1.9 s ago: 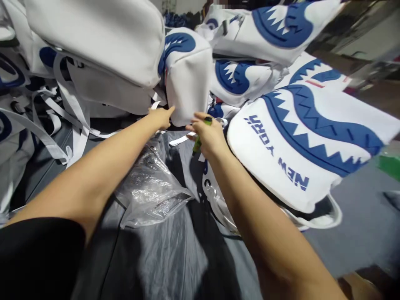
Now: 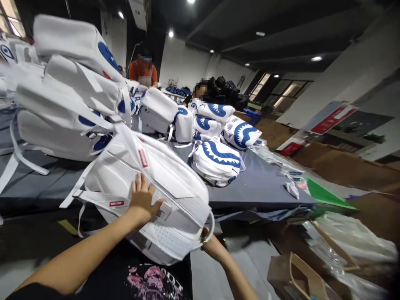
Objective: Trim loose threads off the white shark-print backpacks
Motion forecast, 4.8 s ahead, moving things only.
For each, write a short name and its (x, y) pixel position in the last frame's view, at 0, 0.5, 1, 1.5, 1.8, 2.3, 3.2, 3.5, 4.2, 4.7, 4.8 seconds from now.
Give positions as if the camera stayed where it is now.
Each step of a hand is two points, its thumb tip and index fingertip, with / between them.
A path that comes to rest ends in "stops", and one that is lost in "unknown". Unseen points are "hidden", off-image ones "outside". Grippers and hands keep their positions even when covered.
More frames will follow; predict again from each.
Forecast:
white shark-print backpack: (149, 193) (150, 191) (158, 188) (158, 192) (158, 192) (160, 189) (155, 177) (152, 176) (149, 174) stops
green pen-shaped thread trimmer: (205, 238) (167, 201) (195, 206) (194, 210) (194, 211) (197, 207) (194, 187) (193, 184) (186, 177) (199, 181) (197, 181)
left hand: (162, 200)/(157, 186) (149, 200)/(156, 192) (160, 154)/(151, 152) (181, 187)/(176, 179) (181, 189)/(174, 182) (171, 179)/(166, 174) (177, 187)/(172, 184) (177, 187)/(172, 185) stops
right hand: (198, 221)/(197, 218) (170, 207)/(162, 199) (187, 201)/(189, 207) (188, 207)/(191, 212) (187, 207)/(190, 212) (190, 200)/(192, 201) (185, 182)/(186, 184) (184, 180)/(185, 184) (177, 178)/(180, 181) (190, 179)/(193, 184) (187, 179)/(189, 183)

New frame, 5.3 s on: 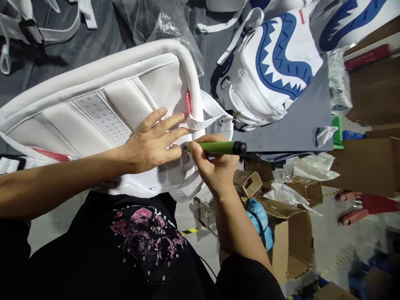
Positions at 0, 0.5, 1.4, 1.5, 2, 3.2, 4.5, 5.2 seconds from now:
white shark-print backpack: (116, 118) (118, 113) (116, 111) (115, 111) (112, 135) (167, 177) (162, 157) (163, 157)
green pen-shaped thread trimmer: (216, 148) (205, 130) (231, 145) (231, 149) (226, 157) (194, 188) (202, 150) (192, 147)
left hand: (176, 148)/(173, 150) (176, 146)/(174, 149) (180, 153)/(172, 149) (180, 153)/(172, 149) (176, 149)/(169, 145) (179, 122)/(208, 88) (178, 124)/(200, 99) (178, 120)/(195, 102)
right hand: (192, 143)/(196, 148) (179, 139)/(190, 142) (203, 140)/(204, 143) (205, 142)/(205, 144) (203, 150)/(205, 147) (178, 185)/(183, 176) (191, 150)/(188, 142) (185, 148)/(179, 140)

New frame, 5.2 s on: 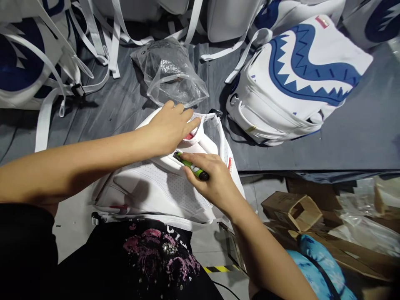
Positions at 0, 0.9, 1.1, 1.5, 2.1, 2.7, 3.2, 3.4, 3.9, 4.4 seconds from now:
white shark-print backpack: (168, 175) (168, 180) (164, 187) (165, 190) (167, 183) (169, 177) (168, 176) (166, 176) (164, 174) (163, 173)
green pen-shaped thread trimmer: (192, 167) (189, 174) (183, 183) (171, 178) (152, 165) (155, 165) (144, 163) stops
left hand: (180, 141)/(196, 124) (182, 139)/(194, 124) (170, 145)/(183, 130) (154, 147)/(166, 127) (135, 155)/(159, 113) (121, 147)/(150, 106) (124, 145)/(152, 110) stops
right hand: (185, 168)/(179, 159) (181, 171)/(178, 162) (174, 180)/(169, 171) (161, 175)/(156, 167) (144, 165)/(139, 158) (146, 165)/(140, 158) (136, 162)/(132, 156) (133, 162)/(130, 155) (137, 164)/(133, 155) (139, 164)/(126, 157)

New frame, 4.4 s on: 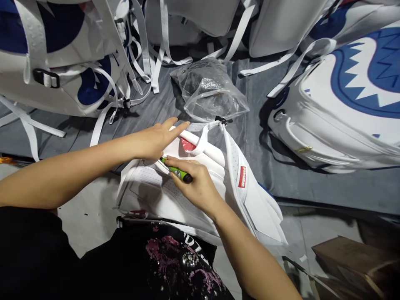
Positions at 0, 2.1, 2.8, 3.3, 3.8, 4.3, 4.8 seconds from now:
white shark-print backpack: (195, 185) (196, 178) (182, 186) (183, 190) (187, 190) stops
green pen-shaped thread trimmer: (176, 170) hidden (291, 135) (203, 181) (173, 170) (165, 159) (166, 169)
black card with pink logo: hidden hidden (257, 121) (178, 176) hidden hidden hidden
left hand: (161, 151)/(189, 125) (158, 154)/(187, 130) (160, 148)/(187, 126) (155, 158)/(188, 133) (150, 159)/(154, 141) (155, 175)/(151, 140) (156, 177)/(152, 141)

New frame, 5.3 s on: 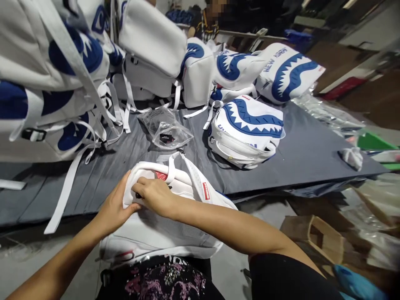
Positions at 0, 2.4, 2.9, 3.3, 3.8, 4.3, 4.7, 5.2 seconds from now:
white shark-print backpack: (164, 217) outside outside outside outside hidden hidden hidden
white shark-print backpack: (246, 132) (300, 145) (202, 182) (138, 206) (139, 201) (146, 190) (152, 191) (143, 187)
green pen-shaped thread trimmer: (138, 195) outside (289, 255) outside (172, 224) (164, 208) (163, 206) (200, 190)
left hand: (139, 202)/(130, 173) (233, 162)/(231, 170) unknown
right hand: (134, 199)/(135, 194) (368, 143)/(358, 147) unknown

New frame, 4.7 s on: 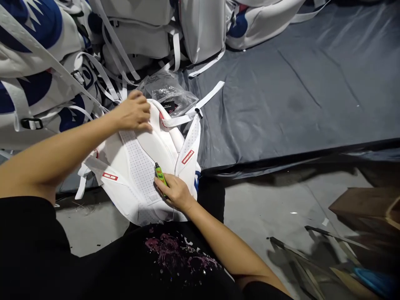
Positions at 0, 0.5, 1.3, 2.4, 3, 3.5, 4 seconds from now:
white shark-print backpack: (147, 164) (140, 161) (128, 152) (127, 149) (127, 146) stops
green pen-shaped thread trimmer: (161, 178) (190, 158) (180, 143) (186, 139) (175, 133) stops
left hand: (154, 131)/(145, 124) (170, 154)/(163, 148) (163, 152)/(163, 153) (166, 153)/(163, 155) (163, 147)/(163, 154) stops
right hand: (161, 186)/(154, 180) (180, 158)/(184, 150) (164, 145)/(169, 148) (172, 138)/(176, 145) (161, 140)/(169, 147) stops

